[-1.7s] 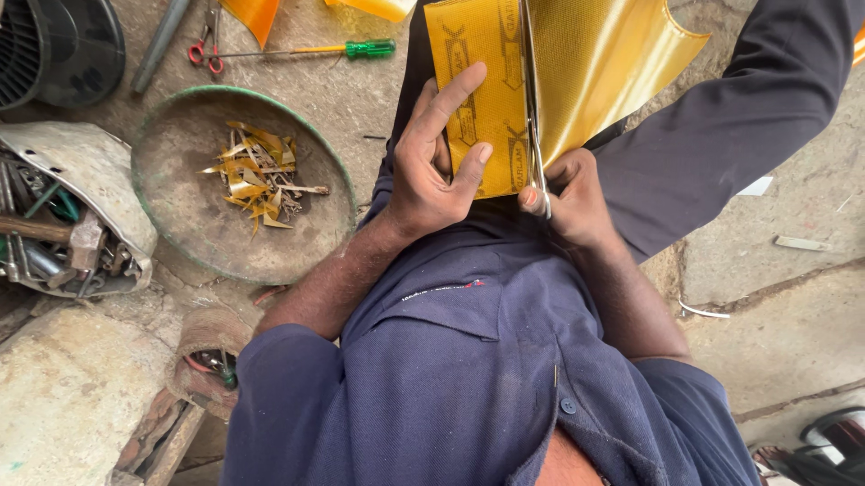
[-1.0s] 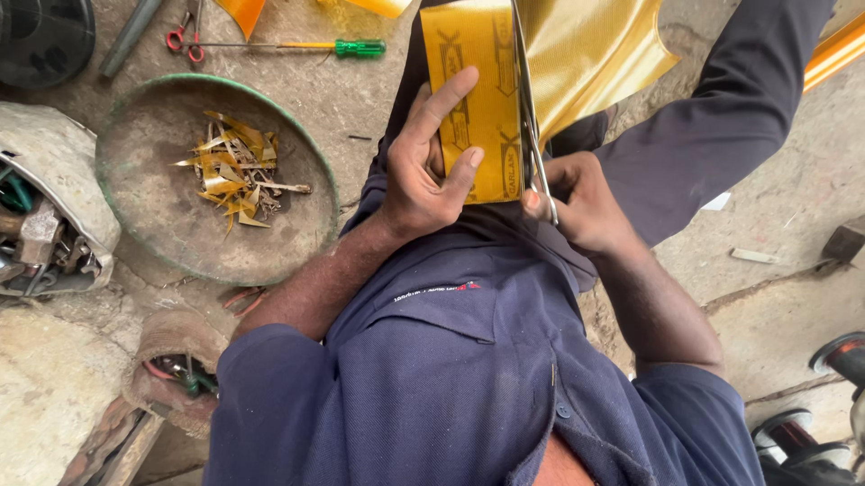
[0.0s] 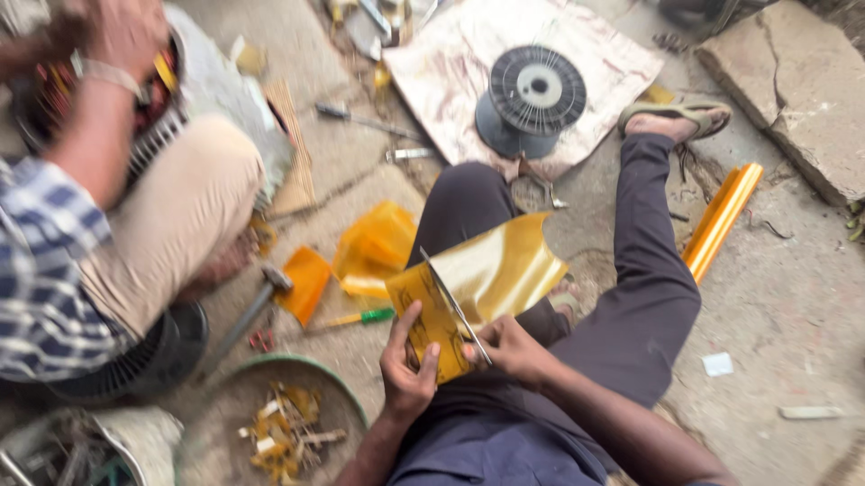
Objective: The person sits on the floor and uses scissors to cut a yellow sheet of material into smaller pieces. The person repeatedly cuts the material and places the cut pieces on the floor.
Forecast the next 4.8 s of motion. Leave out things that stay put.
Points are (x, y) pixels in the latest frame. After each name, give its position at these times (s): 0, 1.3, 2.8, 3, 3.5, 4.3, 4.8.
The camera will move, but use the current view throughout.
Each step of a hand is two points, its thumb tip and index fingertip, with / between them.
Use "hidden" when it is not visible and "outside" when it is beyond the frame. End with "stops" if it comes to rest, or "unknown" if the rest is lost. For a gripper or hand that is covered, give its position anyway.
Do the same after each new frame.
steel scissors: (459, 313) (546, 282) hidden (578, 233) (656, 244) (524, 304) (494, 284)
large yellow sheet: (480, 286) (553, 240) (555, 208) (538, 217) (635, 187) (427, 309) (426, 301)
printed cardboard template: (427, 321) (471, 280) hidden (563, 233) (634, 227) (480, 299) (460, 306)
folded yellow sheet piece: hidden (360, 287) (572, 197) (572, 197) (572, 197) hidden hidden
left hand: (435, 345)/(417, 302) (371, 284)/(357, 271) (514, 197)/(513, 174) (557, 190)/(538, 178) (597, 231)/(613, 220) (414, 337)/(416, 330) (420, 316)/(403, 267)
right hand: (462, 352)/(476, 363) (493, 291)/(505, 285) unknown

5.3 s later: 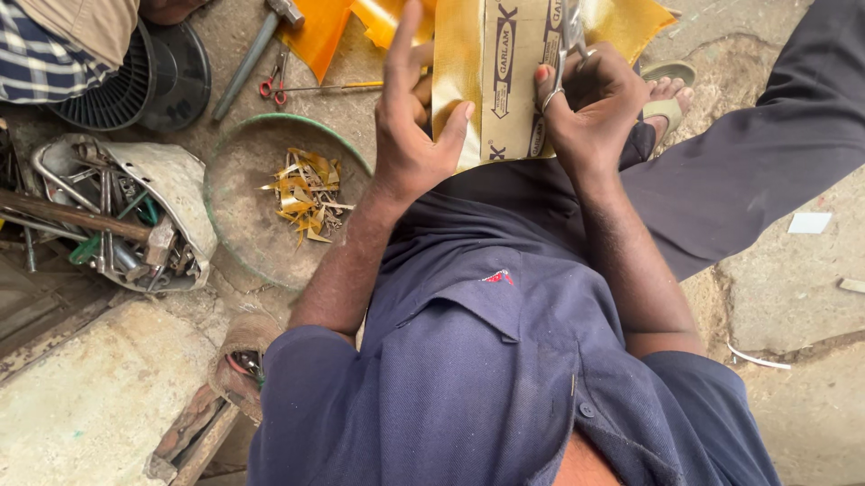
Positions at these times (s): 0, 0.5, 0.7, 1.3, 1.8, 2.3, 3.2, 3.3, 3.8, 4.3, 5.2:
steel scissors: (568, 47) (570, 48) (580, 54) (586, 55) (585, 59) (558, 49) (587, 58) (586, 54) (572, 49) (570, 50) (547, 19)
large yellow sheet: (466, 74) (535, 59) (542, 45) (549, 45) (480, 83) (472, 74) (545, 56) (545, 50) (528, 46) (543, 72) (569, 49)
printed cardboard template: (520, 78) (546, 80) (550, 76) (557, 76) (530, 86) (517, 83) (541, 81) (541, 79) hidden hidden hidden
left hand: (469, 108)/(415, 19) (525, 135)/(520, 94) (532, 130)/(532, 96) (527, 128)/(535, 75) (457, 113)/(423, 50) (453, 113)/(408, 50) (521, 123)/(536, 73) (525, 128)/(540, 70) (550, 145)/(530, 74) (532, 130)/(508, 41) (520, 106)/(528, 50)
right hand: (542, 68)/(568, 89) (549, 68)/(566, 86) (558, 77)/(570, 78) (555, 83)/(571, 83) (558, 83)/(571, 89) (552, 79)/(566, 84) (562, 75)/(569, 78) (559, 75)/(569, 78) (557, 76)/(569, 78) (551, 78)/(567, 82) (537, 68)/(545, 70)

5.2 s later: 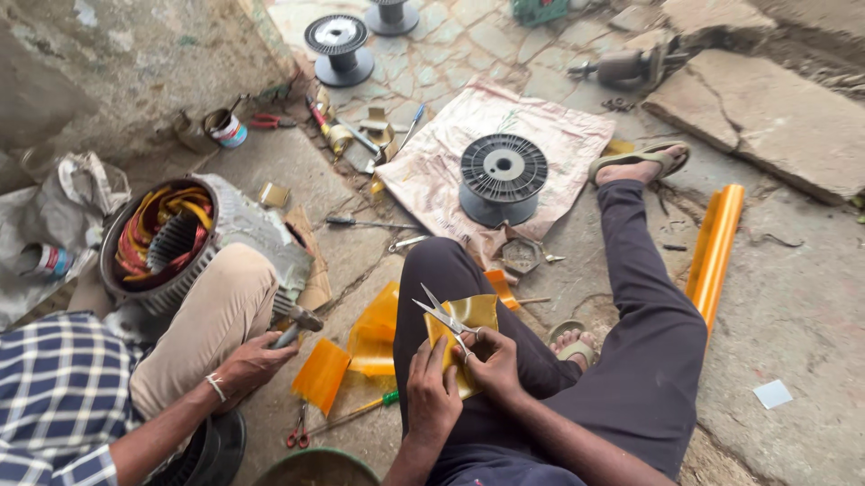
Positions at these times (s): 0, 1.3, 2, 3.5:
steel scissors: (451, 323) (507, 405) (499, 396) (501, 346)
large yellow sheet: (466, 331) (464, 333) (463, 332) (489, 333)
printed cardboard template: hidden (429, 347) (431, 348) (461, 373)
left hand: (452, 369)/(441, 337) (443, 368)/(411, 331) (445, 372)/(415, 335) (469, 402)/(456, 357)
right hand: (459, 348)/(464, 347) (524, 455)/(538, 463) (510, 447)/(553, 446) (492, 384)/(496, 392)

